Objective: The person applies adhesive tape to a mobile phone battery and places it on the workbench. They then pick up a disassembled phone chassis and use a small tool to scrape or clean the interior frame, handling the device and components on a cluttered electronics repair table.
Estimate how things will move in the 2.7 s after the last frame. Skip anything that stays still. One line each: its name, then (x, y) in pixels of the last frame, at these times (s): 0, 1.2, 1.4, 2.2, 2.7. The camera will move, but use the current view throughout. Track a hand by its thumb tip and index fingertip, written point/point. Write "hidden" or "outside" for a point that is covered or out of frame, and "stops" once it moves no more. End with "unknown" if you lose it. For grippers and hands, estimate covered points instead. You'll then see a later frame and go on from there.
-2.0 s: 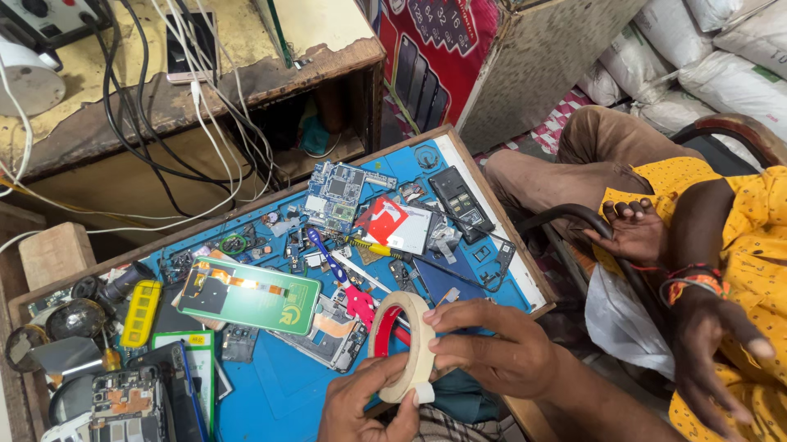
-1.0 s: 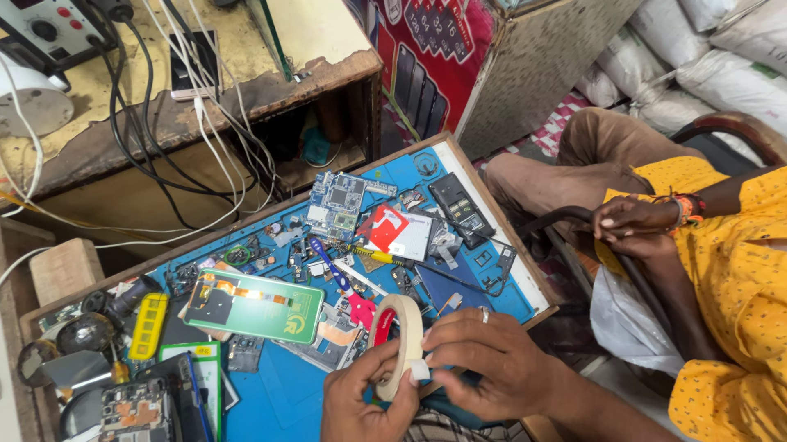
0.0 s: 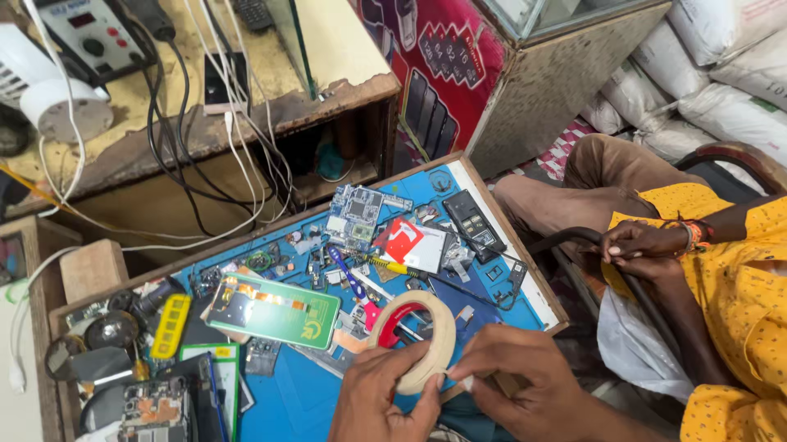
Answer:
masking tape roll: (412, 341) (411, 333) (416, 334) (410, 301) (375, 279)
small scrap of masking tape: (461, 381) hidden hidden (514, 354) (527, 359)
left hand: (436, 381)/(426, 348) (424, 353)/(414, 341) (424, 348)/(411, 339) (411, 330)/(413, 302) (372, 312)/(368, 280)
right hand: (471, 382)/(455, 369) (443, 350)/(449, 336) (446, 352)/(449, 339) (526, 354)/(522, 348) (529, 366)/(540, 353)

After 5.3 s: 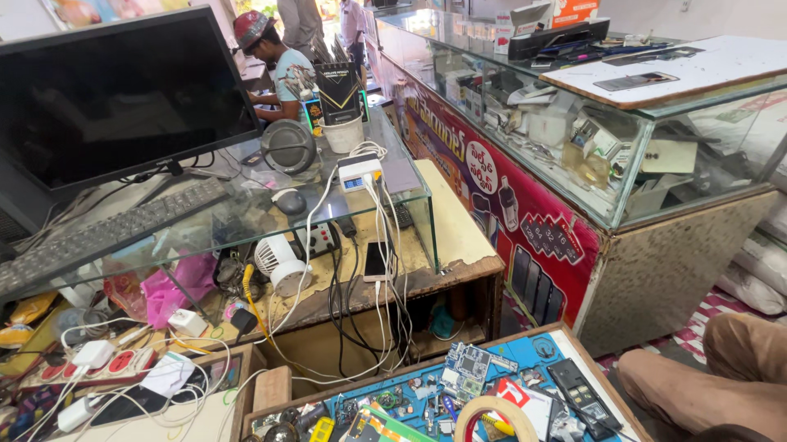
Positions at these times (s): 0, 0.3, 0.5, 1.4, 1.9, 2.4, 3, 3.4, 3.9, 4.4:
masking tape roll: hidden outside outside outside (483, 403) (511, 414) outside (485, 441) outside (369, 426)

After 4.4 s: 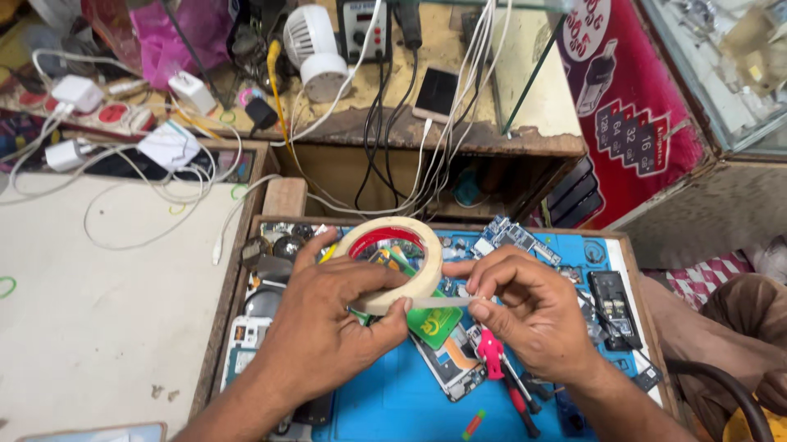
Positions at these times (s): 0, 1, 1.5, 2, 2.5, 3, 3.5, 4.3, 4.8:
masking tape roll: (387, 264) (397, 253) (399, 254) (406, 263) (399, 254) (412, 265) (393, 260) (82, 302) (98, 308)
green phone display panel with orange flex cable: (418, 307) (418, 307) (418, 307) (418, 307) (418, 307) (418, 307) (418, 307) (418, 307) (397, 284)
long strip of masking tape: (440, 302) (439, 280) (446, 280) (448, 283) (437, 291) (443, 298) (471, 296) (491, 221) (421, 228)
left hand: (405, 313)/(399, 290) (403, 286)/(407, 270) (411, 288)/(410, 273) (415, 284)/(412, 273) (411, 291)/(409, 273) (410, 295)/(409, 286) (375, 277)/(381, 274) (118, 303)/(104, 297) (133, 322)/(108, 316)
right hand: (474, 305)/(479, 298) (474, 286)/(476, 280) (478, 284)/(482, 278) (478, 287)/(484, 286) (473, 302)/(480, 293) (474, 310)/(480, 305) (496, 317)/(501, 315) (455, 331)/(482, 248) (395, 328)/(418, 250)

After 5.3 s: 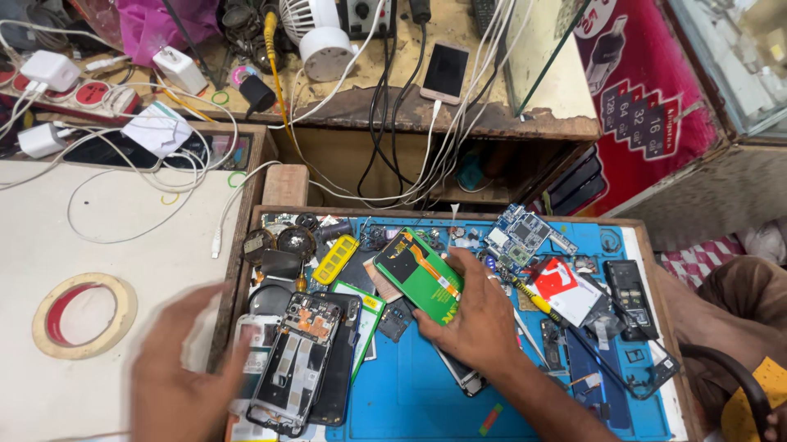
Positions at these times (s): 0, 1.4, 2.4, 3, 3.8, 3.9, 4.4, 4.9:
green phone display panel with orange flex cable: (424, 277) (539, 381) (518, 374) (523, 423) outside outside outside outside
long strip of masking tape: (453, 222) (555, 350) (523, 350) (512, 394) (513, 410) (514, 410) (508, 405) (516, 406)
left hand: (251, 337)/(224, 292) (518, 359)/(523, 349) (502, 364)/(501, 359) (489, 403)/(490, 406) (483, 409)/(485, 400) (483, 408)/(486, 401) (478, 400)/(480, 397) (487, 408)/(482, 399)
right hand: (421, 316)/(457, 247) outside/(545, 373) (558, 405)/(563, 353) (528, 431)/(517, 396) outside/(493, 416) outside/(492, 415) outside/(489, 413) (525, 425)/(511, 403)

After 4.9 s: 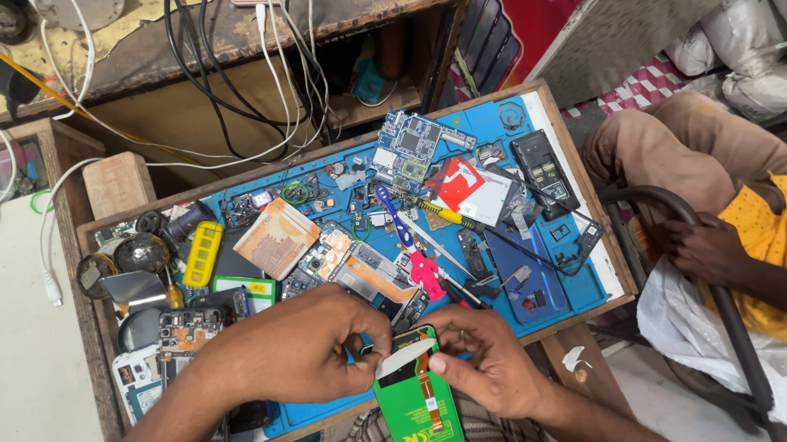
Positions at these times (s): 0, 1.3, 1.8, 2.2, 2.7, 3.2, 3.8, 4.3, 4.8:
left hand: (372, 373)/(368, 363) (365, 374)/(359, 365) (366, 377)/(357, 365) (367, 375)/(358, 366) (365, 370)/(355, 364) (367, 375)/(359, 366) (359, 376)/(355, 370) (371, 372)/(357, 365) (366, 371)/(347, 375)
right hand: (434, 360)/(419, 341) (428, 348)/(421, 346) (427, 348)/(423, 345) (426, 351)/(422, 348) (449, 356)/(422, 339) (416, 354)/(420, 350) stops

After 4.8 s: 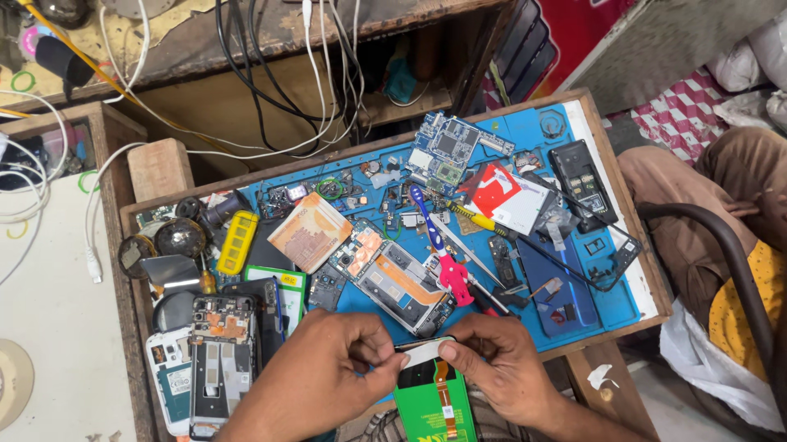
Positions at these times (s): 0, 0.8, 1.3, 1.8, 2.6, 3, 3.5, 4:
long strip of masking tape: (424, 352) (429, 347) (428, 349) (428, 345) (428, 346) (431, 340) (425, 337) (427, 334)
left hand: (399, 364)/(379, 367) (403, 361)/(384, 355) (407, 359)/(388, 355) (403, 355)/(384, 356) (426, 355)/(417, 344) (415, 349)/(421, 346) (408, 348)/(418, 336) (401, 355)/(416, 334)
right hand: (447, 350)/(448, 354) (452, 347)/(452, 352) (455, 346)/(454, 347) (454, 347)/(453, 347) (457, 340)/(454, 344) (456, 337)/(451, 339) (444, 332)/(440, 330) (455, 329)/(439, 329)

